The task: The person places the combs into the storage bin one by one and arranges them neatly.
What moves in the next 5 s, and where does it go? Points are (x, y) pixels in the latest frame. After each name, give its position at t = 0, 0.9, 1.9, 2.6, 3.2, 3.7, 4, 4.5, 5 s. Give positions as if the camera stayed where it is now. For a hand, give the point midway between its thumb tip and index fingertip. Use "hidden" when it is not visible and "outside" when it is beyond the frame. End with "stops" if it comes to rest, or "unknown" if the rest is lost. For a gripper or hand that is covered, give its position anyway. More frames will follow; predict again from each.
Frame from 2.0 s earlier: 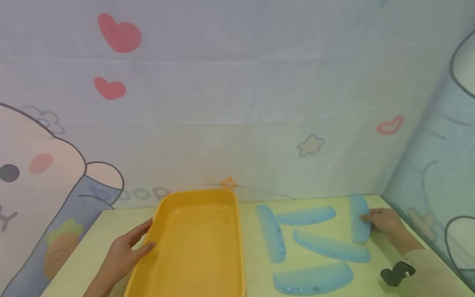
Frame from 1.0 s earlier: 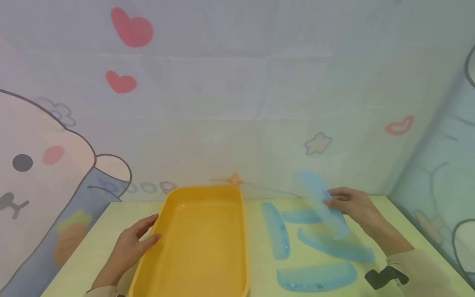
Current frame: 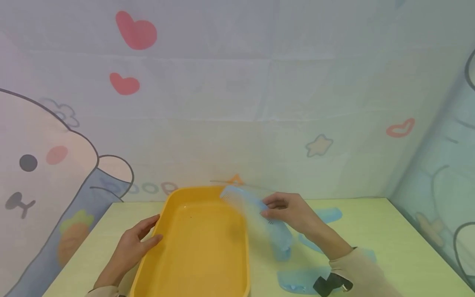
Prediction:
translucent blue comb: (255, 217) (207, 251) (197, 281) (198, 287) stops
right hand: (259, 204) (211, 237) (201, 264) (204, 273) (205, 273) (202, 266) (203, 261) (229, 240) (265, 236)

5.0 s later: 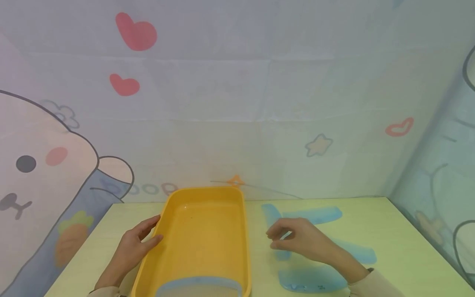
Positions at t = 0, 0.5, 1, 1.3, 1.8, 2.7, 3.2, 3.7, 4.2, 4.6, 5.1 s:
translucent blue comb: (316, 279) (316, 279) (316, 279) (316, 279) (318, 278) (316, 266) (291, 243) (251, 235) (225, 237) (211, 242) (205, 246)
right hand: (265, 236) (292, 245) (309, 259) (314, 263) (318, 272) (315, 253) (292, 230) (255, 223) (230, 224) (217, 228) (209, 232)

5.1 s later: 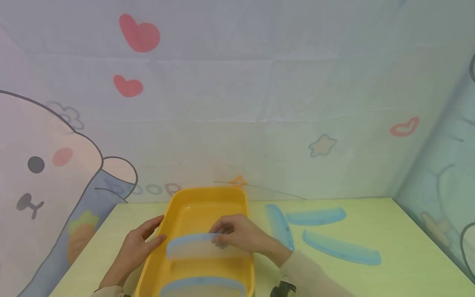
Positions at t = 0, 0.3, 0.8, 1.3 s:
translucent blue comb: (207, 246) (208, 251) (210, 257) (208, 260)
right hand: (212, 232) (212, 236) (212, 243) (213, 247)

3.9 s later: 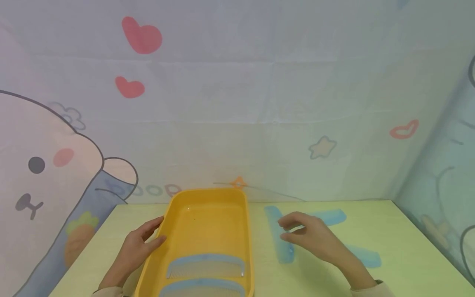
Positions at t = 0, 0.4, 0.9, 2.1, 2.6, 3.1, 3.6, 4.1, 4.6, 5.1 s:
translucent blue comb: (355, 255) (355, 255) (355, 255) (355, 255) (344, 248) (343, 243) (345, 235) (342, 232) (323, 227) (291, 220)
right hand: (275, 225) (294, 221) (311, 221) (330, 238) (330, 244) (331, 239) (334, 228) (332, 226) (316, 220) (286, 213)

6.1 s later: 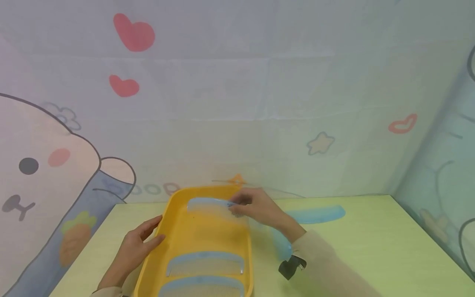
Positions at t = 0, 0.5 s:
translucent blue comb: (223, 210) (215, 223)
right hand: (228, 204) (218, 212)

